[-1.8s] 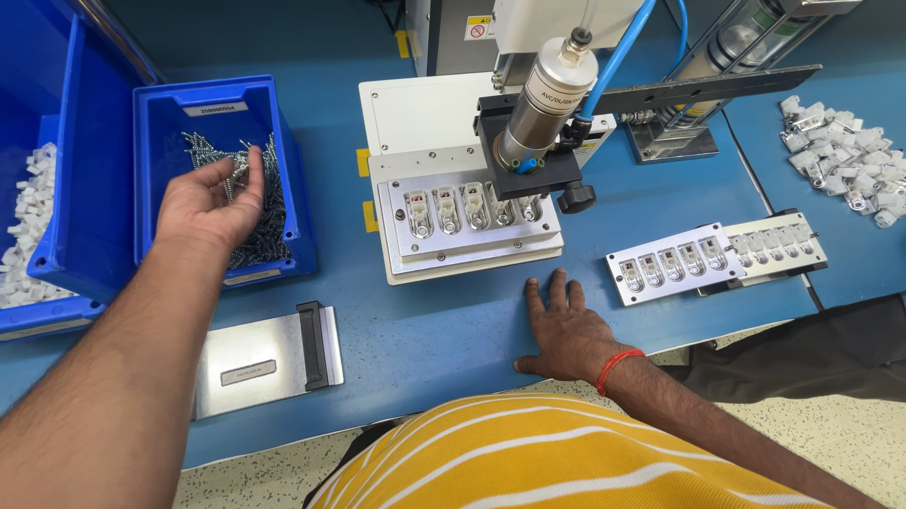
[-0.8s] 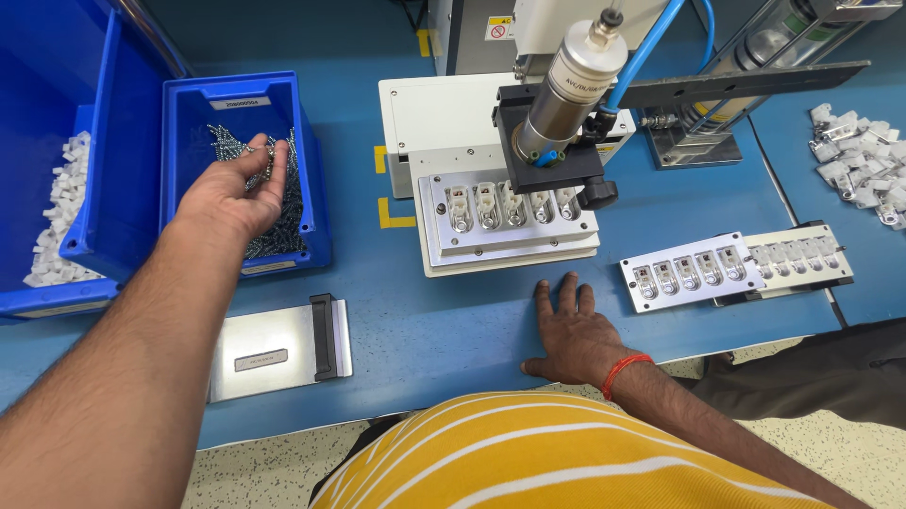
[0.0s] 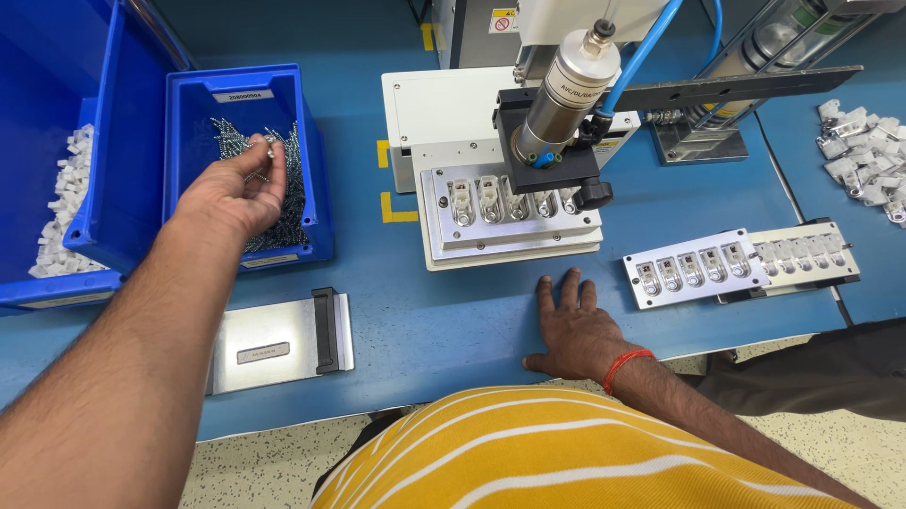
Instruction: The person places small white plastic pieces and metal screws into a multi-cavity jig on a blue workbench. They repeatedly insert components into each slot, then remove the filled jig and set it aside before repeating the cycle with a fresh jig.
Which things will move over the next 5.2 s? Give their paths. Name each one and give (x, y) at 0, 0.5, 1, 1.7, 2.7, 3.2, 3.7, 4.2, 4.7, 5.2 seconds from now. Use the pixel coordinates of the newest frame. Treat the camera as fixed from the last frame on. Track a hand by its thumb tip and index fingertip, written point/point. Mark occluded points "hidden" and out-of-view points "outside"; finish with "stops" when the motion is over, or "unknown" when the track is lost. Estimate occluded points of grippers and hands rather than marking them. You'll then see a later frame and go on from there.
bunch of small metal springs: (266, 153) (270, 147) (266, 161) (265, 162) (267, 172) (270, 168) (397, 181) (418, 194) (388, 230) (406, 270)
small metal spring: hidden hidden hidden hidden hidden hidden hidden hidden (436, 190) (453, 171)
left hand: (263, 126)/(266, 132) (275, 122)/(274, 130) (269, 130)/(272, 139) (270, 129)/(275, 132) (258, 141)/(281, 136) (260, 155)/(268, 126) (417, 198)/(425, 148) (444, 199)/(469, 157) (378, 178)/(419, 169) (425, 200)/(454, 190)

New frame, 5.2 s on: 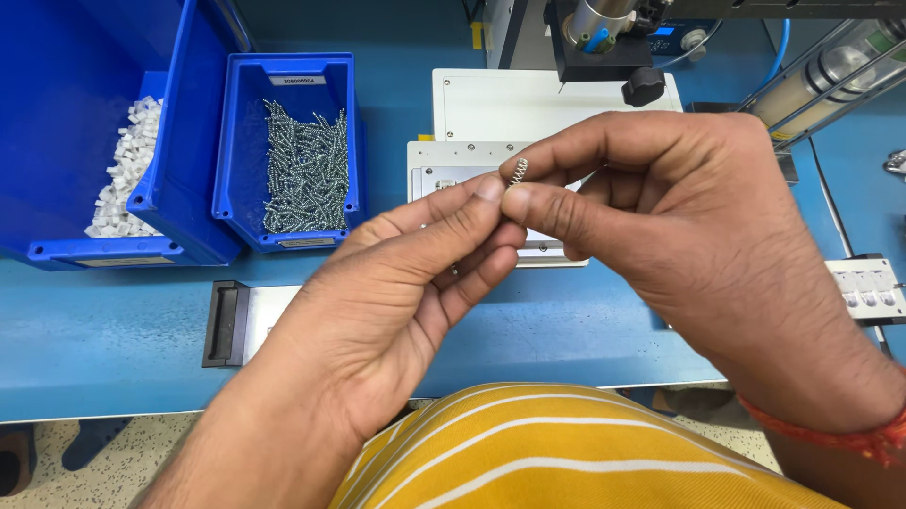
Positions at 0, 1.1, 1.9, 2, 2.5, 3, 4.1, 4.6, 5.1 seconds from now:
bunch of small metal springs: (453, 267) (442, 263) (451, 274) (454, 275) (459, 278) (503, 206) hidden (514, 239) (483, 239)
small metal spring: (518, 173) (588, 183) (557, 189) (558, 188) (558, 188) hidden hidden hidden hidden
small metal spring: hidden hidden hidden hidden hidden (523, 214) (512, 190) (561, 160) (572, 157)
left hand: (482, 198)/(508, 191) (463, 186)/(486, 188) (464, 209)/(489, 209) (467, 211)/(492, 210) (476, 213)/(502, 212) (507, 212)/(524, 218) (484, 287)/(504, 264) (502, 255)/(512, 252) (490, 250)/(492, 259)
right hand: (525, 207)/(512, 180) (607, 188)/(608, 175) (566, 199)/(566, 180) (572, 192)/(573, 166) (576, 185)/(574, 166) (543, 218)/(522, 198) (521, 196)/(540, 187) (576, 158)/(577, 172) (593, 162)/(590, 162)

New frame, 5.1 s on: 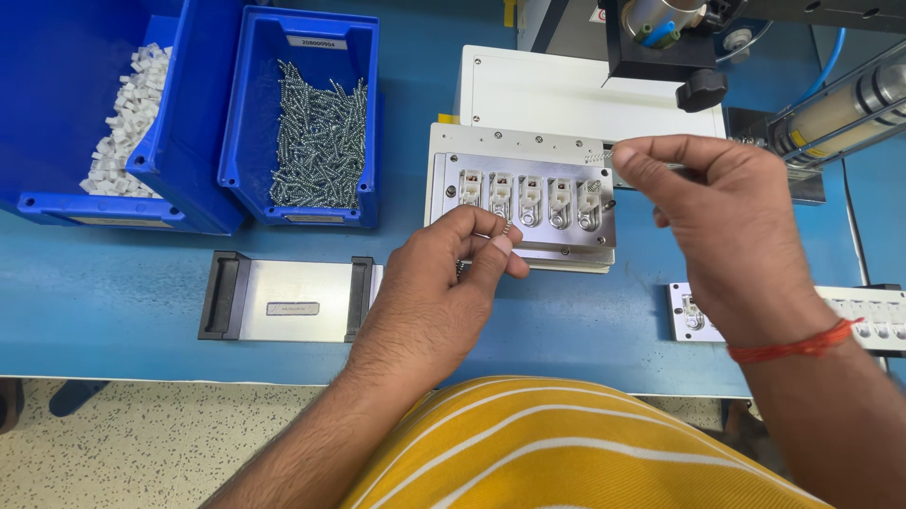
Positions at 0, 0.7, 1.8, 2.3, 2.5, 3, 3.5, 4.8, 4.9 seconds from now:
bunch of small metal springs: (505, 229) (551, 245) hidden hidden hidden (529, 229) (522, 227) hidden hidden
small metal spring: (602, 156) (534, 182) hidden hidden hidden (584, 174) (558, 178) hidden hidden
left hand: (512, 241)/(511, 250) (521, 261)/(532, 248) (507, 267)/(527, 247) (508, 263)/(527, 248) (507, 260)/(526, 245) (527, 239)/(531, 242) (522, 242)/(526, 244) (517, 211)/(518, 213) (501, 222)/(499, 215)
right hand: (623, 163)/(618, 162) (542, 190)/(549, 178) (546, 185)/(561, 180) (545, 163)/(563, 164) (572, 163)/(588, 164) (593, 179)/(607, 171) (566, 178)/(578, 165) (574, 182)/(573, 166) (564, 180)/(566, 164)

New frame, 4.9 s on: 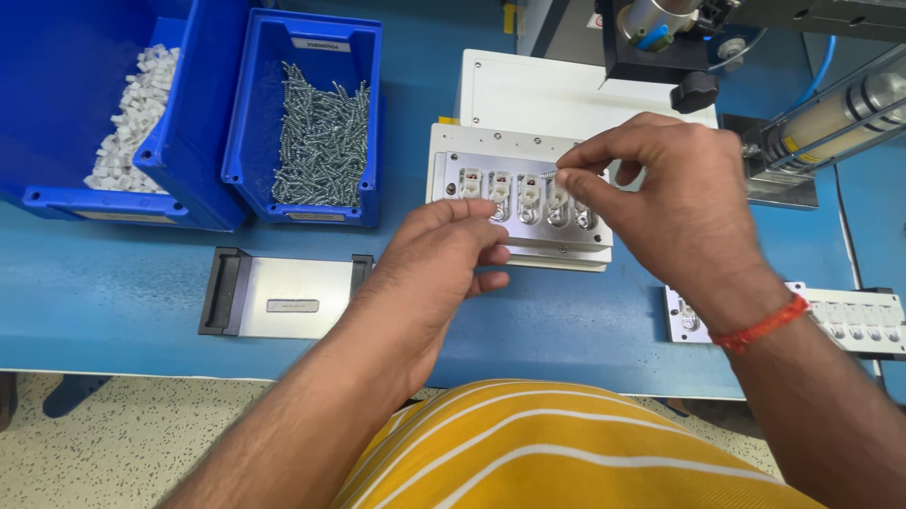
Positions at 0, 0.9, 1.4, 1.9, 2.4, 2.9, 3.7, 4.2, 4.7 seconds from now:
bunch of small metal springs: hidden (508, 217) (497, 208) (472, 169) (454, 191) (451, 187) (408, 156) (359, 174) hidden
small metal spring: hidden hidden (521, 212) (522, 172) (513, 170) (506, 176) hidden hidden hidden
small metal spring: hidden hidden hidden hidden hidden hidden (497, 150) (479, 175) (470, 177)
left hand: (500, 223)/(498, 217) (511, 234)/(505, 179) (511, 213)/(497, 182) (481, 186)/(458, 150) (476, 204)/(448, 171) (465, 193)/(448, 179) (428, 163)/(403, 147) (371, 181)/(355, 165) (160, 39)/(132, 4)
right hand: (564, 181)/(566, 166) (526, 234)/(515, 206) (536, 223)/(541, 202) (528, 177)/(531, 164) (525, 177)/(529, 163) (517, 181)/(520, 166) (520, 160)/(519, 147) (498, 180)/(499, 166) (543, 207)/(548, 168)

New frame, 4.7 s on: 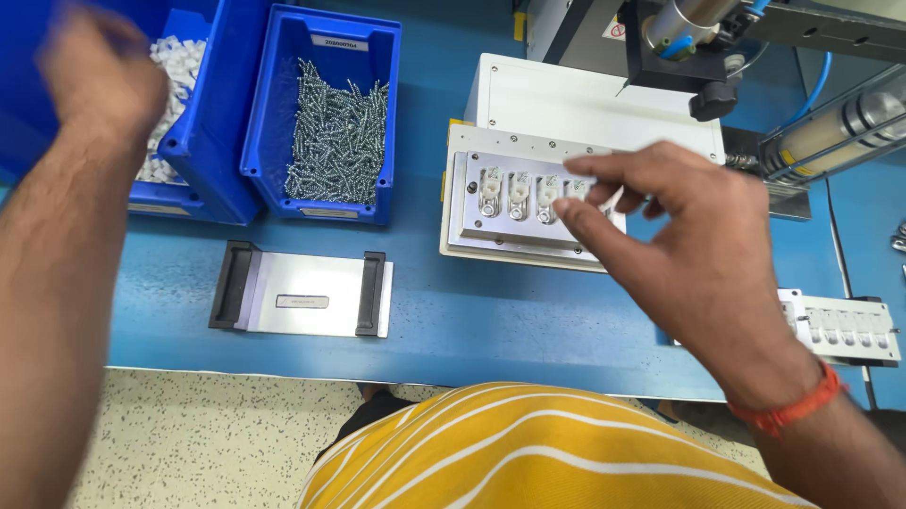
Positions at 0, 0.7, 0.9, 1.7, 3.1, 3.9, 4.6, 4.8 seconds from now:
handful of white plastic pieces: hidden (159, 107) (149, 95) (105, 31) (458, 251) (438, 271) (481, 250) (507, 257)
small white plastic piece: hidden hidden hidden hidden (615, 184) (597, 187) (599, 193) hidden
small white plastic piece: hidden hidden hidden hidden hidden hidden (511, 198) (550, 201)
left hand: (182, 28)/outside (152, 79)/(171, 129) (129, 68)/(157, 112) outside (462, 187)/(504, 209) (444, 195)/(485, 219) (500, 177)/(537, 194) (532, 185)/(552, 202)
right hand: (564, 209)/(569, 171) (584, 256)/(585, 229) (578, 257)/(581, 234) (569, 249)/(562, 220) (628, 179)/(621, 175) (613, 181)/(613, 183) (609, 186)/(601, 180) (600, 193)/(573, 190)

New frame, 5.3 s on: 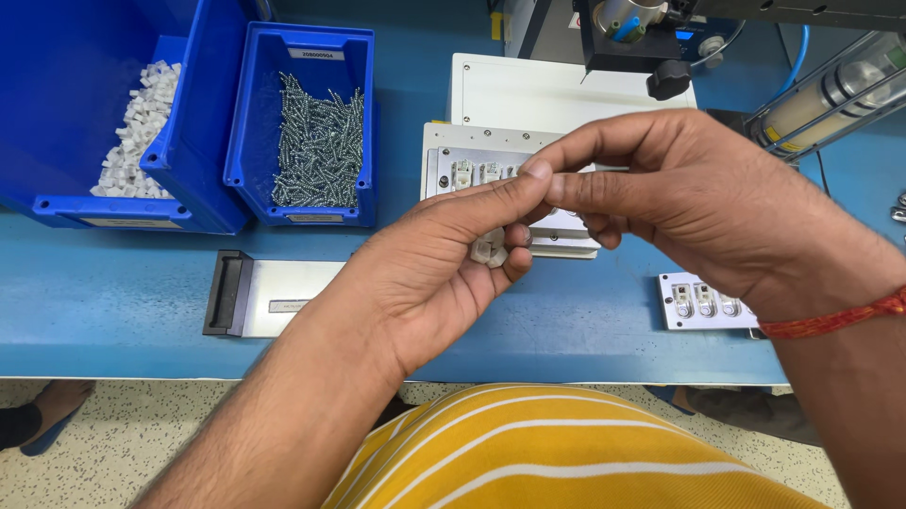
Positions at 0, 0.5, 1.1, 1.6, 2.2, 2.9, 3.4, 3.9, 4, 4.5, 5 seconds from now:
handful of white plastic pieces: (488, 247) (462, 274) (440, 274) (446, 264) (456, 243) (440, 252) (439, 231) (436, 213) (436, 210) (420, 232) (413, 232)
small white plastic piece: hidden hidden (455, 234) (492, 208) (530, 161) (518, 171) (519, 171) (518, 174) (518, 175) (517, 178) hidden
small white plastic piece: hidden hidden hidden hidden hidden hidden (453, 240) (456, 222) (456, 222) (524, 155) (495, 166)
left hand: (535, 173)/(553, 191) (478, 232)/(502, 223) (445, 224)/(469, 225) (478, 212)/(495, 198) (484, 194)/(496, 195) (445, 211)/(474, 204) (427, 192)/(467, 178) (417, 175)/(459, 156) (419, 174)/(465, 155) (433, 217)/(452, 190) (411, 202)/(444, 198)
right hand: (559, 190)/(535, 182) (562, 172)/(564, 165) (557, 176)/(557, 170) (555, 183)/(556, 168) (536, 178)/(530, 158) (530, 171)/(531, 167) (530, 172)/(534, 168) (472, 238)/(466, 206) (460, 242)/(465, 206) (535, 158)/(525, 147) (507, 169)/(504, 166)

